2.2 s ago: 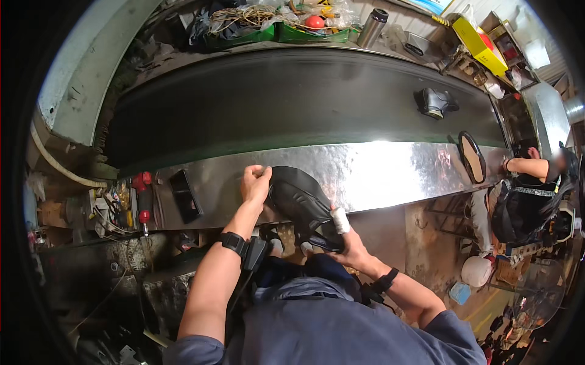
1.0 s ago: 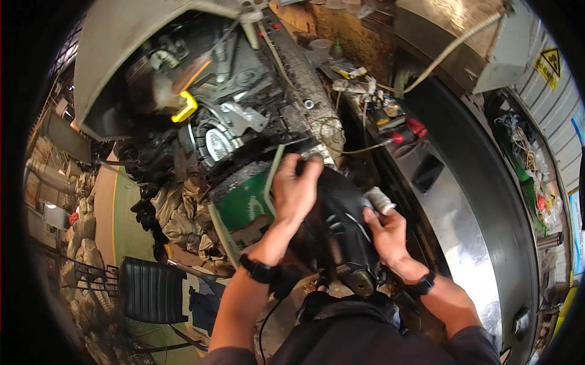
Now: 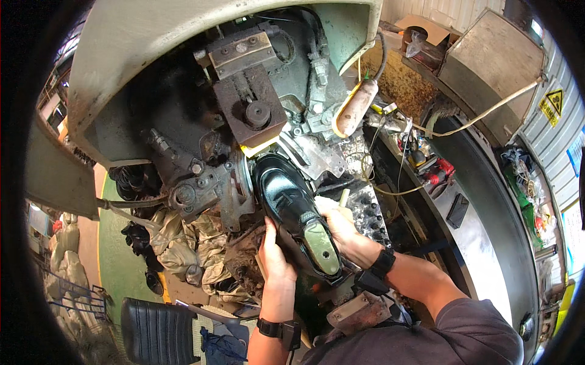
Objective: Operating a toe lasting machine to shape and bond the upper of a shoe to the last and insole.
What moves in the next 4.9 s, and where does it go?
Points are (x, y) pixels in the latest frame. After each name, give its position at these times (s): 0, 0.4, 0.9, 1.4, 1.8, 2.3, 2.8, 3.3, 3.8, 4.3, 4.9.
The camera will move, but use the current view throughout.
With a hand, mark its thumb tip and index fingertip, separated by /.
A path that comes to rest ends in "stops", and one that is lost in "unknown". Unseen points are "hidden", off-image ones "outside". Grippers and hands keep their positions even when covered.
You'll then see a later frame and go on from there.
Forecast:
black leather shoe on green last: (294, 212) (296, 214) (300, 220) (296, 219) (294, 219) (294, 219) (294, 219) (290, 215) (294, 217) (308, 222) (308, 222)
left hand: (266, 219)/(283, 214) (268, 222)/(281, 217) (271, 224)/(282, 232) (268, 221)/(281, 217) (268, 227)/(276, 229) (278, 309)/(279, 308) (273, 267)/(257, 255) (319, 244)/(277, 224) (322, 242)/(279, 224) (312, 233)/(306, 228) (313, 234)/(306, 228)
right hand: (313, 207)/(313, 204) (315, 208)/(310, 203) (315, 201)/(311, 201) (315, 196)/(309, 197) (328, 205)/(325, 207) (383, 251)/(385, 254) (380, 211)/(378, 211) (354, 239)/(355, 238) (354, 238)/(356, 236) stops

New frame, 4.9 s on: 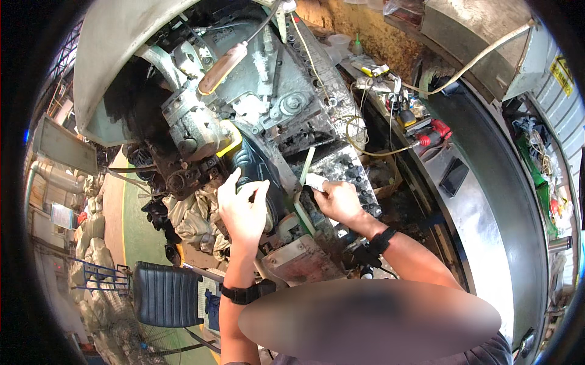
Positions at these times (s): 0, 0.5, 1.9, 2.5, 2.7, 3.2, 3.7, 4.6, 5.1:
black leather shoe on green last: (253, 169) (253, 169) (366, 281) (497, 266) (510, 267) (541, 302) stops
black leather shoe upper: hidden hidden hidden (473, 102) (473, 102) (473, 102) (479, 104) (513, 181) (524, 244)
left hand: (260, 187)/(254, 182) (234, 231)/(237, 225) (326, 278)/(356, 223) (488, 209)/(485, 218) (458, 237)/(455, 230) (438, 209)/(441, 202) (455, 112)/(455, 107) (431, 106)/(420, 91) (480, 163)/(492, 158)
right hand: (317, 192)/(322, 193) (319, 189)/(326, 189) (411, 258)/(389, 256) (492, 275)/(481, 267) (517, 276)/(515, 273) (462, 262)/(468, 252) (480, 294)/(478, 294) (499, 207)/(500, 208) (511, 278)/(506, 272)

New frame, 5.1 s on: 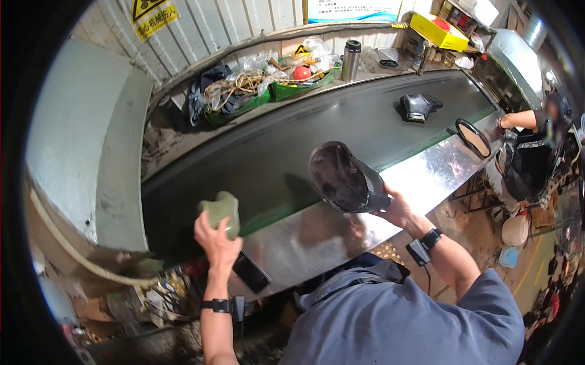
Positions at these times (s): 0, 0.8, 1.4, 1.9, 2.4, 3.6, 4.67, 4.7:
black leather shoe upper: (346, 179) (373, 207) (337, 231) (349, 238) (341, 281) outside outside outside
green plastic shoe last: (222, 214) (302, 240) (357, 253) (377, 260) (381, 292) outside outside outside
left hand: (233, 236)/(227, 219) (324, 193)/(327, 200) (294, 203)/(292, 211) (330, 221)/(307, 225) (294, 262)/(291, 265) outside outside outside
right hand: (382, 185)/(372, 190) (423, 197)/(411, 193) (359, 266)/(367, 223) (383, 271)/(371, 240) (353, 262)/(342, 240) outside outside outside

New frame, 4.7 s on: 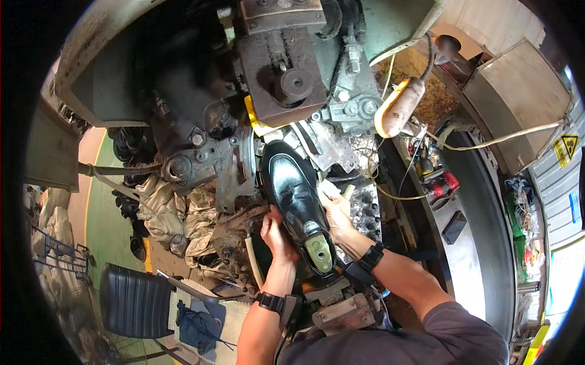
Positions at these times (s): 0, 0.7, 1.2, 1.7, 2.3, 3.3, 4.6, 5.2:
black leather shoe upper: (295, 196) (297, 200) (295, 193) (295, 193) (291, 197) (297, 202) (306, 206) (306, 206)
green plastic shoe last: (318, 252) (321, 256) (319, 247) (319, 247) (294, 226) (296, 234) (322, 252) (322, 252)
left hand: (272, 209)/(278, 209) (267, 208)/(280, 209) (223, 255)/(213, 247) (223, 258)/(212, 251) (330, 233)/(284, 208) (324, 237)/(284, 209) (286, 244)/(277, 223) (293, 240)/(292, 235)
right hand: (318, 189)/(315, 186) (319, 190)/(311, 188) (373, 198)/(369, 199) (371, 234)/(369, 234) (352, 217)/(356, 213) (353, 222)/(356, 225) (358, 215)/(362, 216) (334, 253)/(342, 217)

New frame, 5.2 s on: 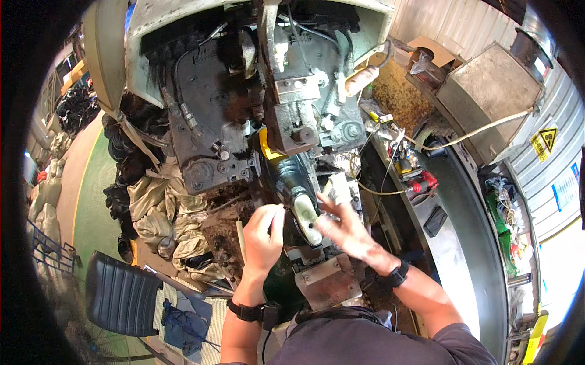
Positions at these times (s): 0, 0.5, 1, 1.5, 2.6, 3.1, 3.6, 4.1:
black leather shoe upper: (292, 178) (290, 178) (351, 271) (471, 284) (514, 343) stops
green plastic shoe last: (306, 218) (305, 212) (399, 314) (491, 289) (508, 342) stops
left hand: (280, 213)/(279, 208) (265, 220)/(269, 214) (337, 248)/(319, 209) (462, 228)/(484, 235) (420, 245)/(421, 241) (445, 244)/(443, 235) (446, 243)/(446, 233) (443, 240)/(444, 233)
right hand: (317, 224)/(324, 197) (297, 225)/(315, 202) (373, 322)/(393, 277) (482, 302)/(469, 288) (470, 321)/(469, 323) (450, 342)/(449, 343) (463, 344)/(455, 350) (461, 343)/(452, 349)

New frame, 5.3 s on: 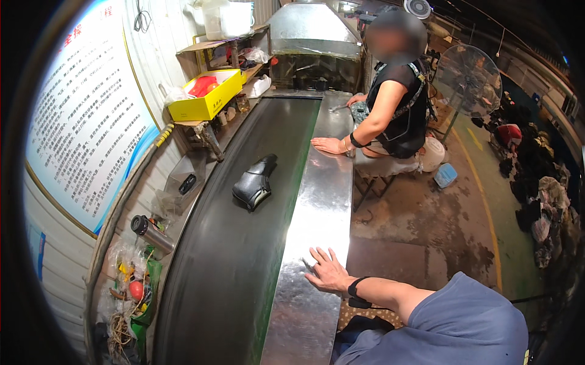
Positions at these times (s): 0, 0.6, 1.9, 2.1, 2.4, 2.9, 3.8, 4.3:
right hand: (307, 276)/(318, 269) (307, 275)/(318, 269) (308, 274)/(313, 262) (304, 272)/(313, 264) (307, 275)/(315, 267) (307, 275)/(315, 264) (307, 274)/(309, 259) (306, 276)/(316, 269)

